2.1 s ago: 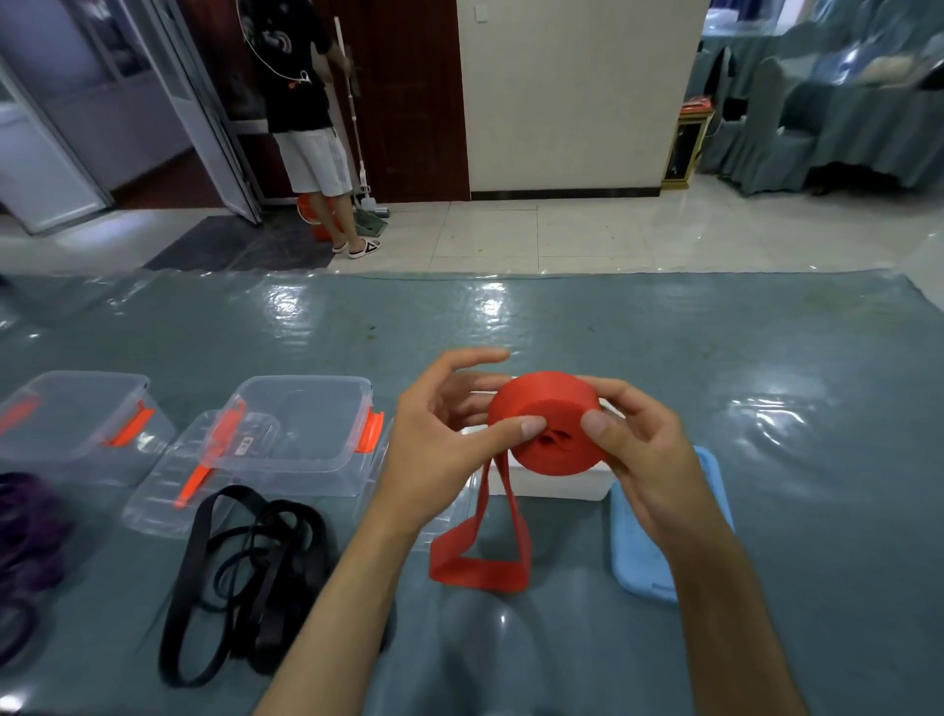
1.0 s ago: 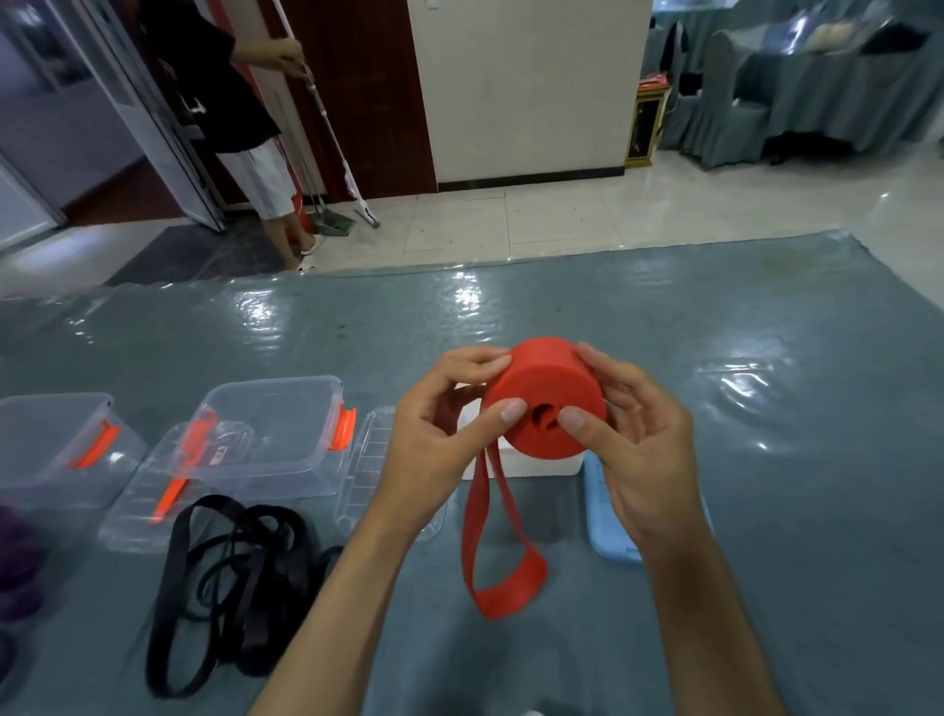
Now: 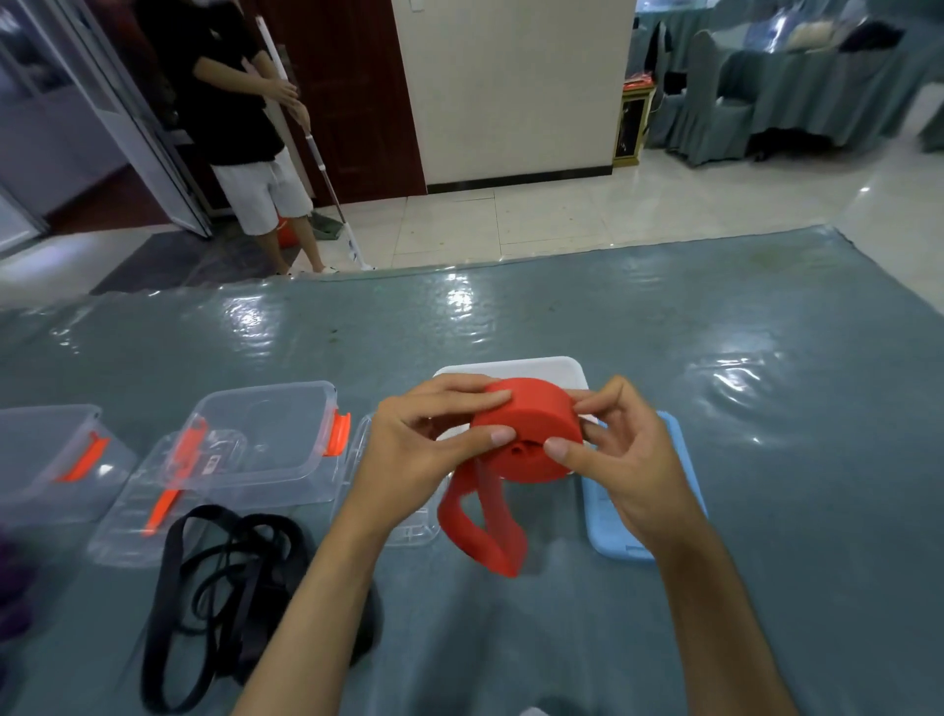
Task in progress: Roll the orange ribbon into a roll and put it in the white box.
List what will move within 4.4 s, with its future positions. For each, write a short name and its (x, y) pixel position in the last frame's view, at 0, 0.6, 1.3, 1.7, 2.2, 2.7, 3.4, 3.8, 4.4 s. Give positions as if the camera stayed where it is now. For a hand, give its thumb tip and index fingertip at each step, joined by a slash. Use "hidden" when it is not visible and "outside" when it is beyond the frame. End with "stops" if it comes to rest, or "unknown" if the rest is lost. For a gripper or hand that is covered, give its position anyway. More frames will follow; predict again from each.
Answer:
orange ribbon: (524, 433) (510, 423) (493, 423) (486, 420) (471, 413) (469, 419) (480, 420) (493, 424) (503, 420)
left hand: (510, 430)/(503, 390) (489, 416)/(484, 378) (488, 418)/(476, 371) (476, 409)/(464, 366) (457, 400)/(450, 369) (444, 406)/(440, 383) (465, 409)/(456, 365) (467, 407)/(457, 370) (463, 410)/(459, 403)
right hand: (547, 436)/(579, 408) (530, 426)/(554, 372) (517, 415)/(551, 391) (498, 412)/(531, 380) (492, 398)/(516, 377) (493, 403)/(498, 357) (490, 418)/(514, 388) (503, 411)/(534, 397) (514, 400)/(528, 375)

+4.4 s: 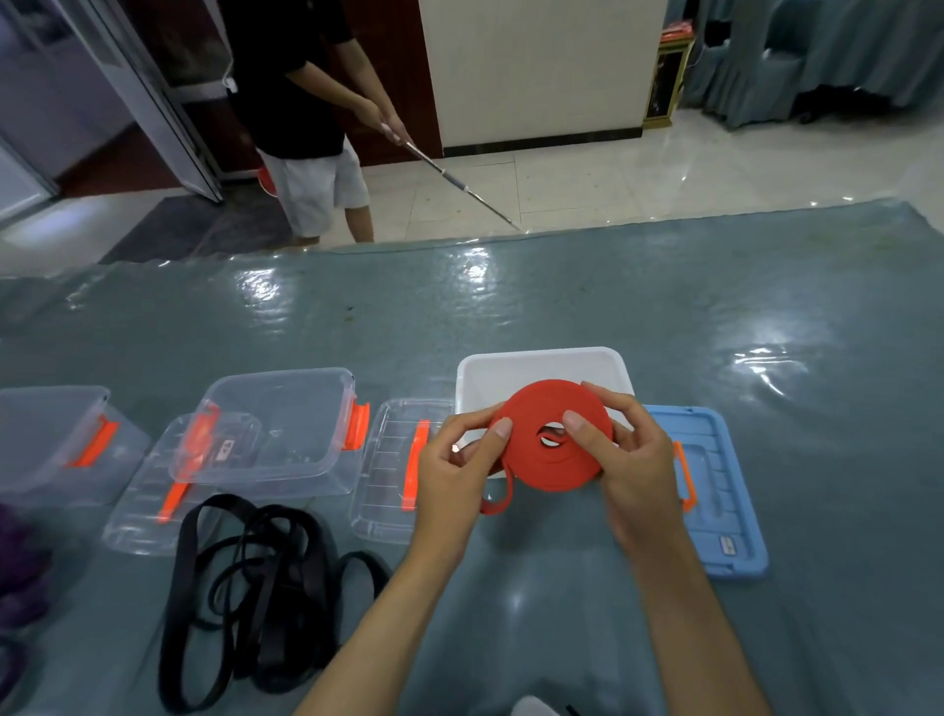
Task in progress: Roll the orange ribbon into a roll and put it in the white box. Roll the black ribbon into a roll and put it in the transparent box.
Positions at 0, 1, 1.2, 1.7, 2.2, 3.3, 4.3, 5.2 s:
orange ribbon: (552, 435) (549, 400) (550, 413) (545, 419) stops
wide black ribbon: (265, 598) (265, 598) (265, 598) (265, 598) (265, 598) (306, 595) (257, 584) (257, 566)
left hand: (505, 422)/(499, 412) (525, 389)/(512, 385) (528, 403)/(518, 394) (528, 408)/(514, 411) (500, 424)/(503, 416) (195, 630)/(208, 618) (82, 593)/(92, 561) (125, 476)/(122, 414)
right hand: (568, 417)/(582, 383) (565, 403)/(575, 395) (571, 413)/(576, 412) (569, 418)/(567, 427) (592, 458)/(583, 445) (328, 606)/(332, 601) (133, 594)/(134, 558) (110, 449)/(122, 449)

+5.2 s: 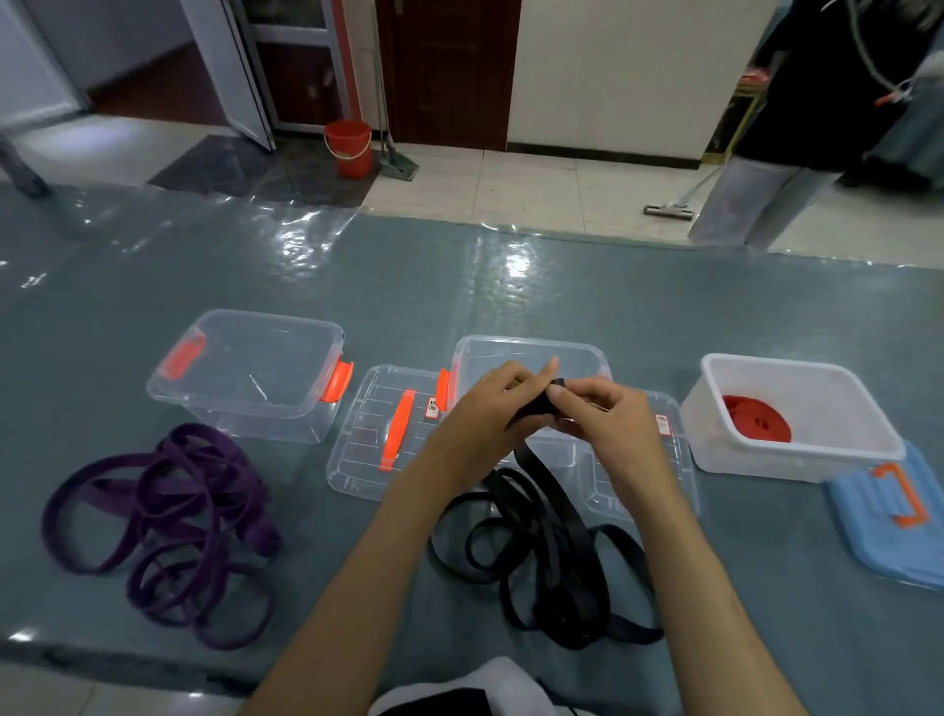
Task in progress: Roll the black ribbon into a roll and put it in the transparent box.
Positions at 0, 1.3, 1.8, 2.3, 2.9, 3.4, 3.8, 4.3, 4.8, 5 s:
wide black ribbon: (558, 524) (558, 487) (552, 468) (554, 457) (562, 366) (571, 364) (574, 364) (588, 353) (585, 354) (575, 375)
left hand: (546, 418)/(553, 357) (544, 375)/(553, 342) (551, 355)/(556, 338) (559, 352)/(556, 336) (558, 350)/(551, 308) (572, 352)/(574, 329) (566, 358)/(565, 334) (579, 359)/(571, 329) (569, 348)/(574, 328) (566, 360)/(567, 343)
right hand: (552, 390)/(549, 391) (566, 367)/(572, 341) (570, 364)/(583, 364) (576, 358)/(583, 350) (587, 344)/(593, 323) (596, 362)/(602, 354) (597, 349)/(601, 331) (605, 331)/(614, 320) (610, 343)/(619, 345) (586, 357)/(604, 354)

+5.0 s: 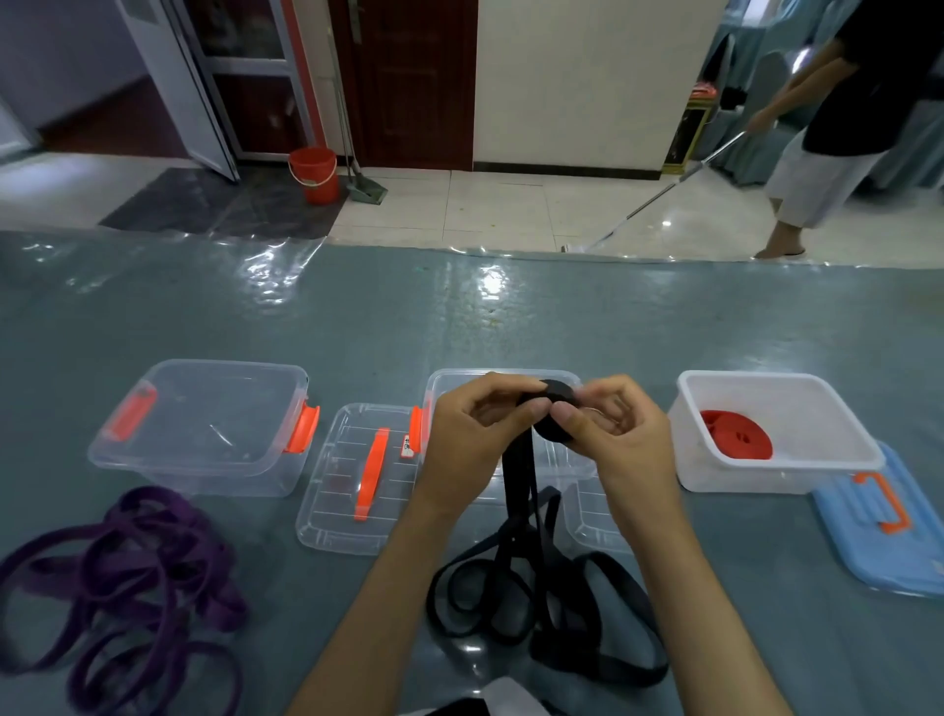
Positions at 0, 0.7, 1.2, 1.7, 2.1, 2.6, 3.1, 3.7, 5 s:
wide black ribbon: (552, 412) (555, 389) (547, 397) (540, 405) (540, 400) (542, 406) (542, 402) (550, 395) (556, 410)
left hand: (538, 406)/(538, 387) (535, 395)/(537, 363) (520, 388)/(526, 363) (531, 391)/(524, 362) (526, 396)/(520, 343) (536, 399)/(536, 362) (525, 392)/(520, 360) (521, 398)/(526, 359) (537, 405)/(528, 366)
right hand: (559, 405)/(577, 398) (564, 387)/(575, 357) (554, 395)/(573, 384) (552, 398)/(579, 386) (552, 393)/(574, 377) (562, 393)/(577, 359) (560, 387)/(565, 359) (565, 402)/(583, 384) (575, 409)/(609, 389)

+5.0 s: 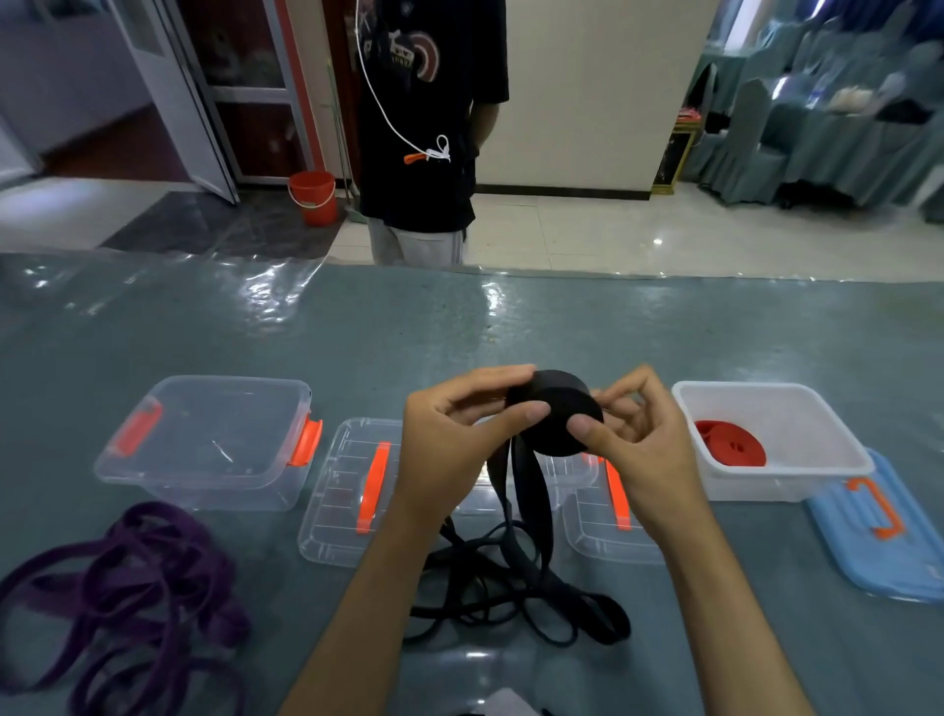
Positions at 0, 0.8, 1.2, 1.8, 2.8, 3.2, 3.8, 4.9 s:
wide black ribbon: (555, 413) (544, 396) (562, 388) (558, 379) (566, 395) (550, 404) (542, 410) (542, 424)
left hand: (536, 409)/(527, 373) (520, 389)/(512, 361) (532, 386)/(527, 353) (528, 384)/(531, 337) (536, 396)/(530, 364) (528, 385)/(532, 360) (521, 400)/(507, 362) (522, 410)/(511, 379)
right hand: (572, 411)/(603, 393) (577, 381)/(593, 367) (581, 382)/(608, 353) (593, 370)/(606, 359) (585, 390)/(598, 338) (579, 387)/(594, 352) (569, 414)/(593, 390) (569, 416)/(574, 379)

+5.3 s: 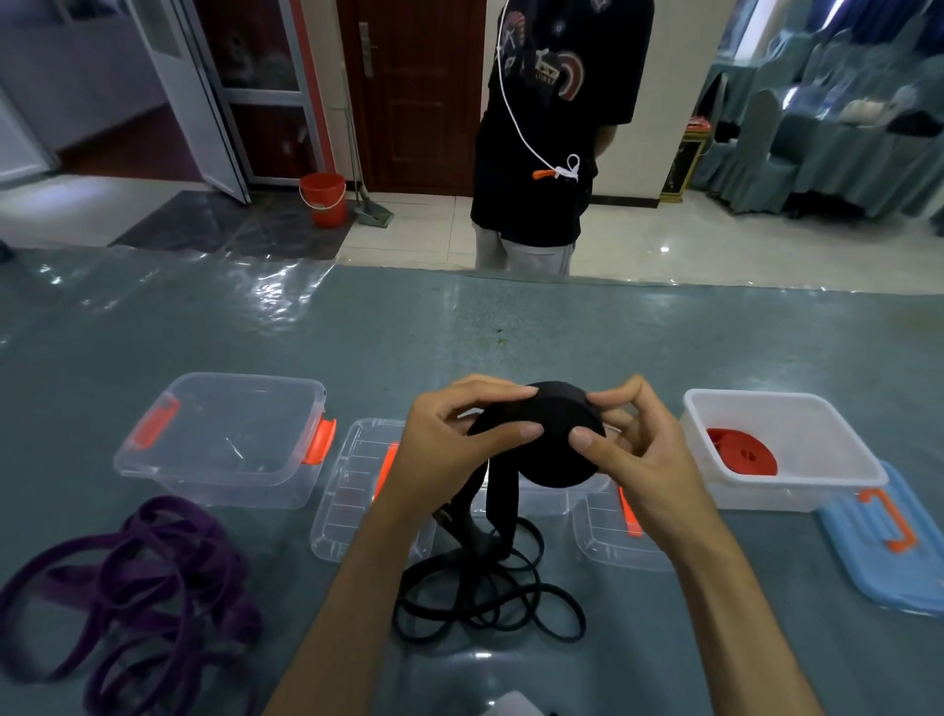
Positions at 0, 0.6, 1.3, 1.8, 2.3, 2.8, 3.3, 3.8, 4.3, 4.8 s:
wide black ribbon: (552, 434) (610, 406) (642, 413) (626, 425) (588, 453) (597, 494) (605, 516) (622, 533) (607, 536) (592, 497)
left hand: (535, 423)/(529, 383) (517, 502)/(510, 449) (469, 461)/(477, 453) (466, 472)/(477, 466) (576, 441)/(565, 416) (583, 472)/(568, 422) (580, 497)/(565, 466) (580, 509)/(584, 472) (573, 528)/(550, 504) (550, 480)/(548, 455)
right hand: (569, 428)/(589, 404) (633, 397)/(650, 351) (654, 399)/(673, 370) (635, 421)/(650, 387) (598, 453)/(602, 404) (617, 471)/(612, 429) (629, 498)/(642, 459) (639, 517)/(641, 464) (621, 528)/(624, 474) (602, 496)/(607, 448)

